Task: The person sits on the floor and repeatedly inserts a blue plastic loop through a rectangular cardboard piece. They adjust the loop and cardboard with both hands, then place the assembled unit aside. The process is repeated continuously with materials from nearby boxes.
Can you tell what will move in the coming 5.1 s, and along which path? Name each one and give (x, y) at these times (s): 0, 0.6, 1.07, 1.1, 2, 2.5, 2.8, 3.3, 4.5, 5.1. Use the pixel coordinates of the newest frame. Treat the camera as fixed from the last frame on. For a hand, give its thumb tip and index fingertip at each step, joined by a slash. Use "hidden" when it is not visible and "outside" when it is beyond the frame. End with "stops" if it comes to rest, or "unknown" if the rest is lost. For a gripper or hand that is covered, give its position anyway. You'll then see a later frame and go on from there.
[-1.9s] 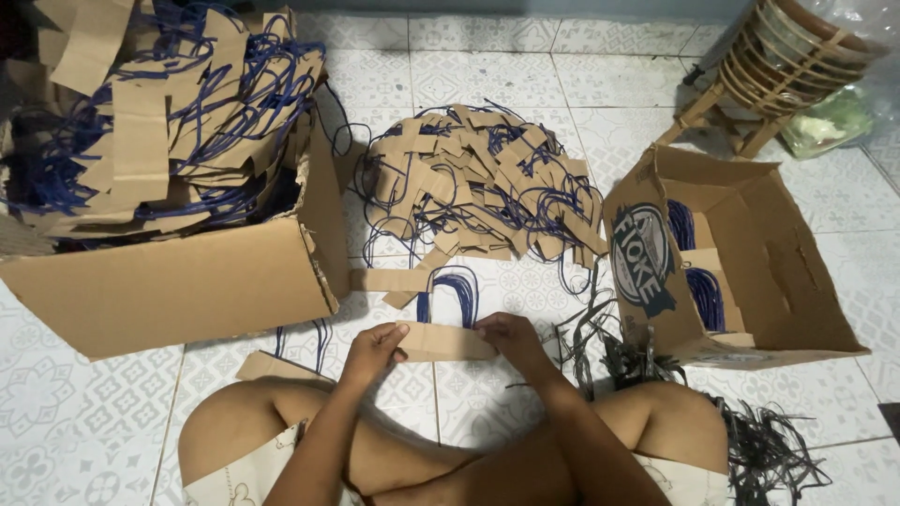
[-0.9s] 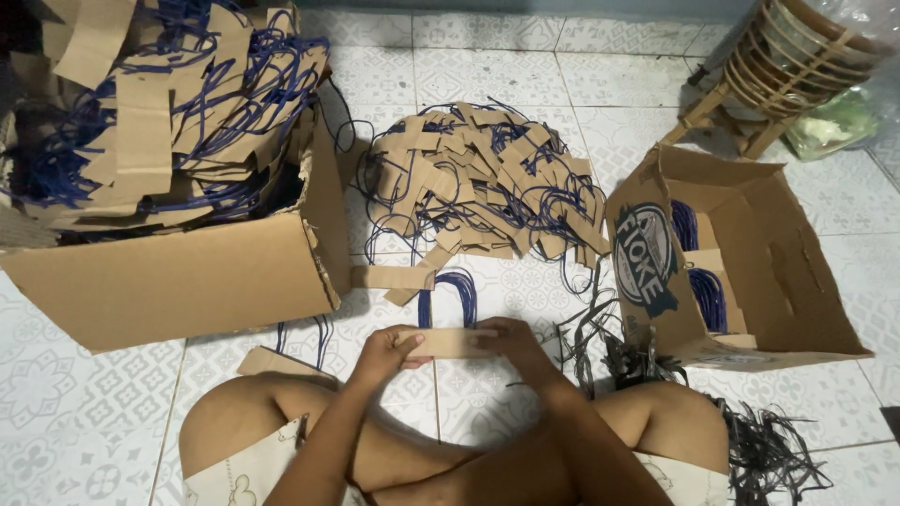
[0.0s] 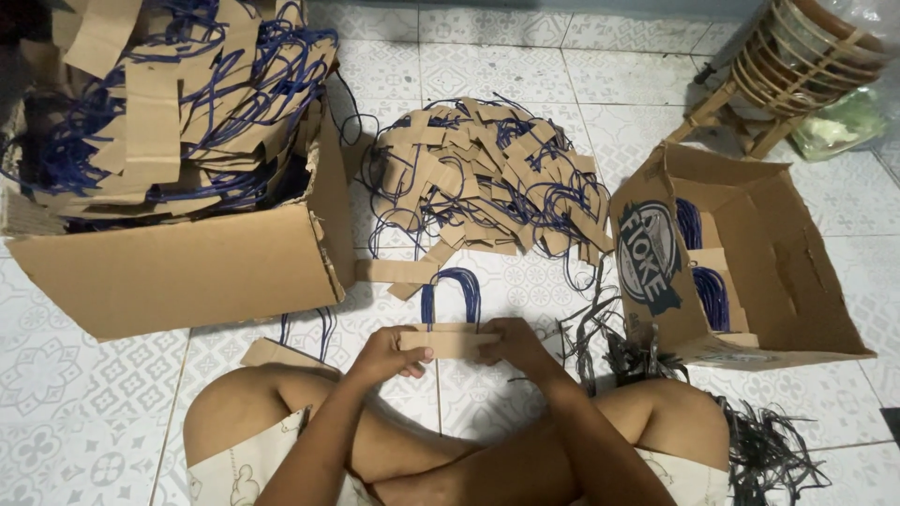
left hand: (432, 354)/(427, 343) (420, 349)/(420, 327) (418, 362)/(415, 324) (420, 362)/(415, 324) (422, 362)/(411, 325) (419, 358)/(413, 327) (421, 357)/(415, 318) (427, 362)/(430, 331) (433, 375)/(432, 339) (434, 376)/(432, 340)
right hand: (471, 351)/(475, 334) (469, 354)/(472, 326) (478, 357)/(478, 328) (478, 356)/(478, 328) (475, 357)/(479, 333) (474, 357)/(478, 332) (473, 358)/(478, 332) (475, 358)/(478, 334) (447, 279)/(445, 284) (443, 289)/(440, 288)

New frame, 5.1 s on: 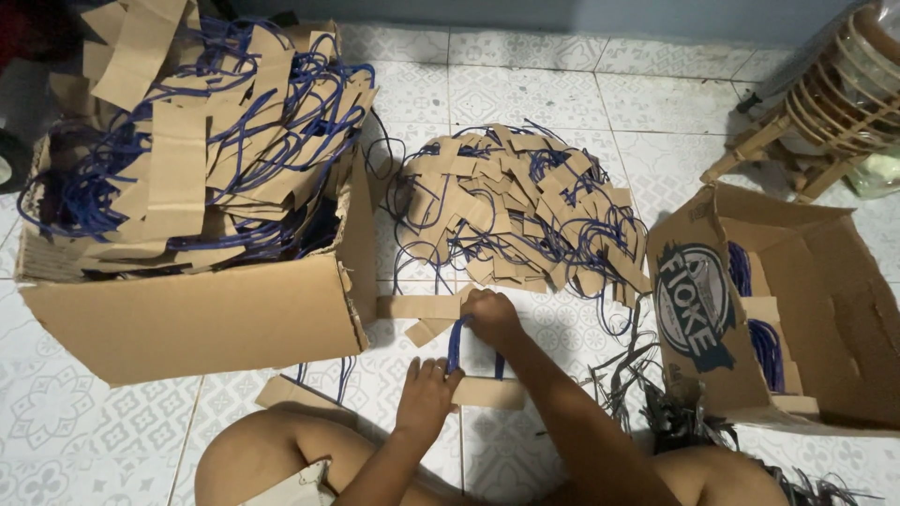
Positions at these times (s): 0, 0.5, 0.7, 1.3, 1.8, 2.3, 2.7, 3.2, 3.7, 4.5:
cardboard strip with blue loop: (418, 306) (418, 306) (418, 306) (418, 306) (418, 306) (418, 306) (418, 306) (427, 301) (466, 342) (470, 356)
left hand: (456, 409)/(456, 371) (455, 408)/(457, 371) (456, 407)/(458, 371) (456, 405)/(458, 368) (446, 401)/(451, 349) (443, 401)/(454, 351) (461, 363)/(438, 330) (426, 333)/(412, 319) (439, 337)/(427, 323) (432, 336)/(436, 335)
right hand: (469, 319)/(465, 318) (494, 335)/(496, 336) (501, 339)/(498, 337) (504, 342)/(501, 340) (507, 404)/(517, 358) (510, 397)/(509, 374) (487, 334)/(497, 326) (459, 302)/(456, 290) (501, 343)/(509, 322) (496, 345)/(495, 343)

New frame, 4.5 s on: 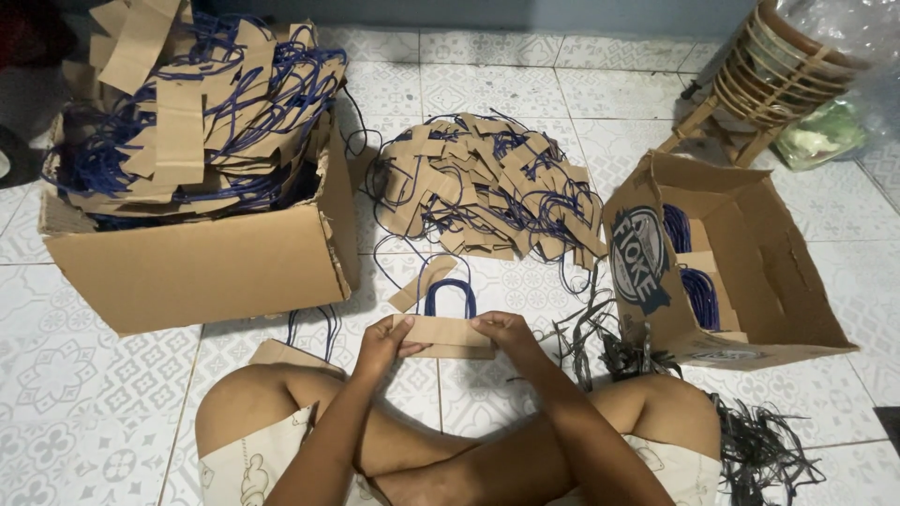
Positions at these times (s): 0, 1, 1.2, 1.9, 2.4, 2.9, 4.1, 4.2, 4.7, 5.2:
cardboard strip with blue loop: (446, 330) (447, 340) (449, 344) (450, 350) hidden hidden hidden hidden hidden hidden
cardboard strip with blue loop: (423, 281) (423, 281) (423, 281) (423, 281) (423, 281) (423, 281) (423, 281) (423, 281) (407, 291) (415, 290)
left hand: (411, 318)/(415, 318) (423, 355)/(419, 324) (422, 357)/(419, 327) (419, 360)/(419, 335) (443, 371)/(447, 338) (443, 377)/(446, 346) (414, 367)/(413, 335) (414, 366)/(413, 336) (399, 318)/(388, 311) (388, 318)/(387, 310)
right hand: (470, 321)/(470, 321) (478, 348)/(480, 330) (483, 352)/(482, 333) (481, 356)/(482, 346) (477, 360)/(473, 348) (476, 368)/(467, 360) (482, 369)/(482, 342) (483, 367)/(482, 342) (471, 375)/(476, 332) (454, 374)/(452, 360)

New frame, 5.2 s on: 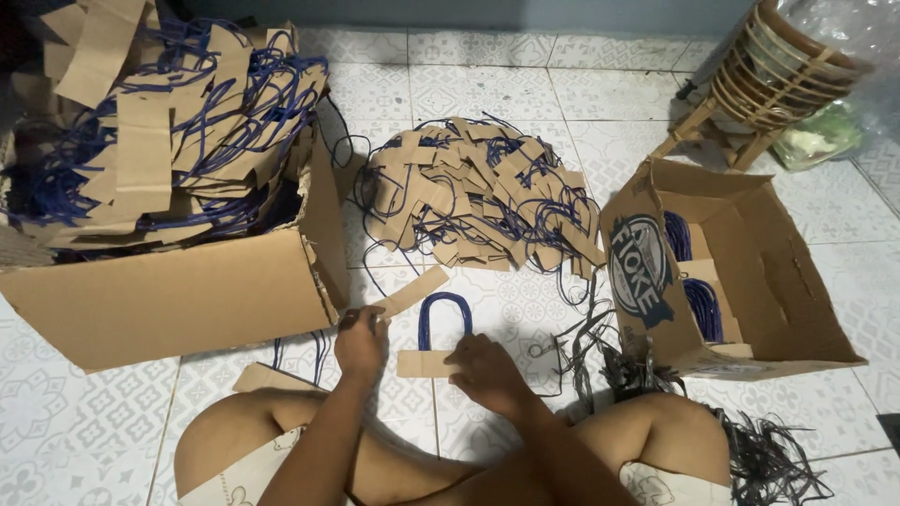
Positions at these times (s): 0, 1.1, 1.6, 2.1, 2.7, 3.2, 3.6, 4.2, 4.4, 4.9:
cardboard strip with blue loop: (409, 294) (432, 331) (440, 345) stops
left hand: (382, 321)/(382, 313) (420, 337)/(413, 332) (426, 351)/(421, 342) (430, 359)/(418, 347) (420, 351)/(416, 341) (407, 333)/(411, 331) (395, 326)/(404, 333) (405, 340)/(400, 327) (409, 340)/(408, 328) (400, 329)/(401, 325)
right hand: (451, 376)/(448, 362) (465, 336)/(464, 329) (472, 338)/(470, 330) (456, 353)/(460, 345) (464, 344)/(465, 341) (475, 333)/(471, 327) (476, 332)/(475, 332) (475, 344)/(473, 330) stops

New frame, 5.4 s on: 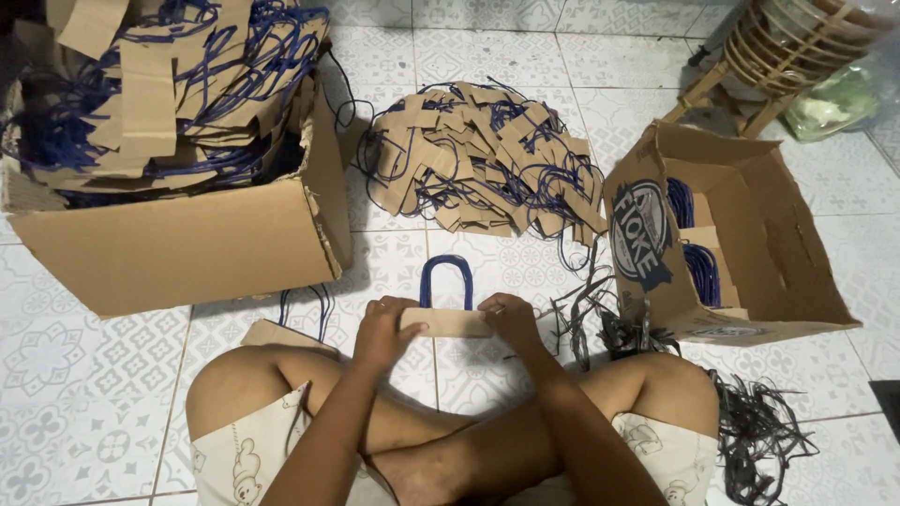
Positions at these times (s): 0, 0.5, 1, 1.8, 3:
left hand: (424, 325)/(416, 306) (418, 342)/(412, 312) (416, 343)/(411, 315) (417, 343)/(410, 316) (439, 372)/(436, 329)
right hand: (485, 314)/(478, 306) (482, 343)/(481, 317) (479, 337)/(479, 327) (484, 328)/(479, 319) (470, 377)/(462, 324)

